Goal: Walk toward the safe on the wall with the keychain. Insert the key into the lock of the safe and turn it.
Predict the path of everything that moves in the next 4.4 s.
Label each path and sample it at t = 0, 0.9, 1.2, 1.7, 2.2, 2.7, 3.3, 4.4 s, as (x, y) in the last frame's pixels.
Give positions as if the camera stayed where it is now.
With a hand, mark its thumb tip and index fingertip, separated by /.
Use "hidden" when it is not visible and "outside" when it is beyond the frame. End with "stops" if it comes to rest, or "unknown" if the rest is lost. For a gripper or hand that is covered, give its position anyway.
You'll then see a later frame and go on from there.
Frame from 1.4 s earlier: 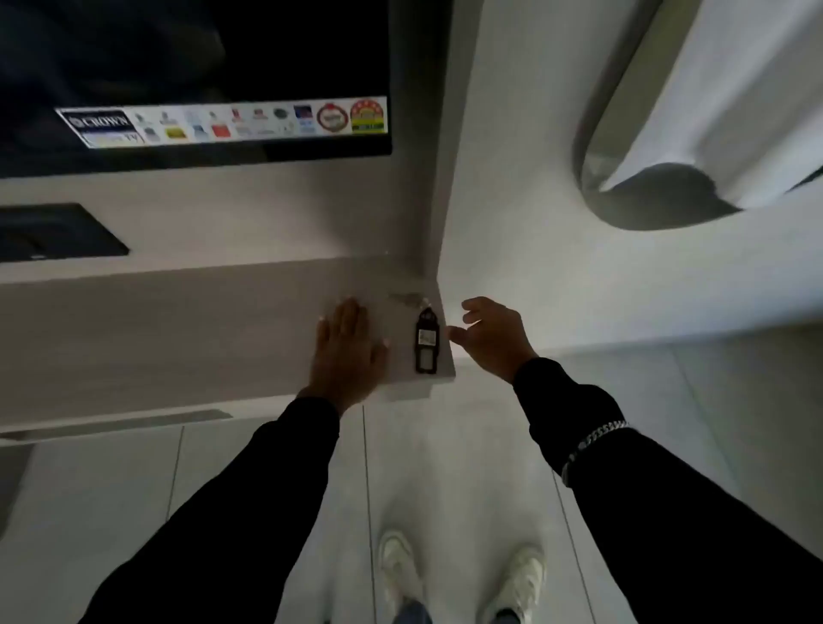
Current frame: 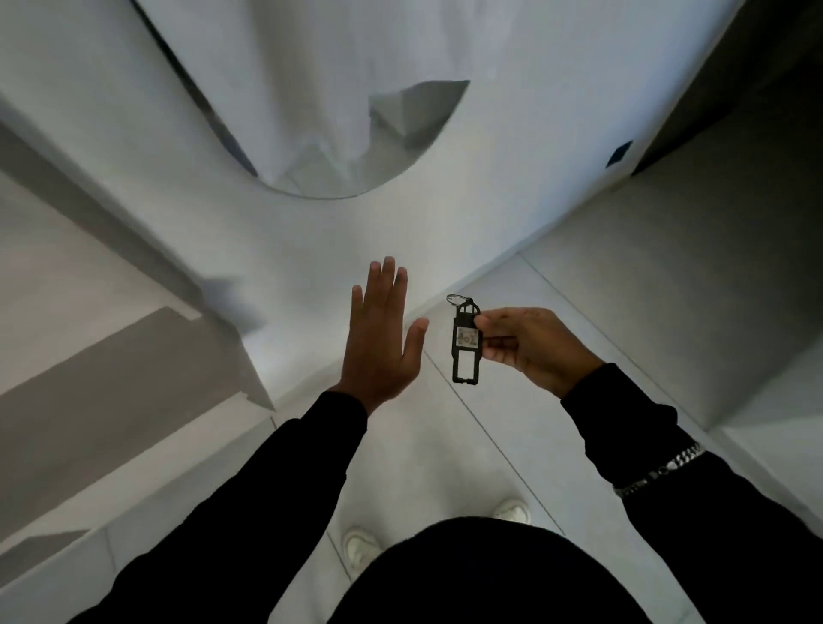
black tag keychain with key: (467, 338) (814, 143) outside outside outside outside outside outside
left hand: (411, 320)/(393, 274) (792, 110)/(778, 89) outside outside outside outside outside outside
right hand: (468, 324)/(463, 324) (822, 137)/(813, 136) outside outside outside outside outside outside

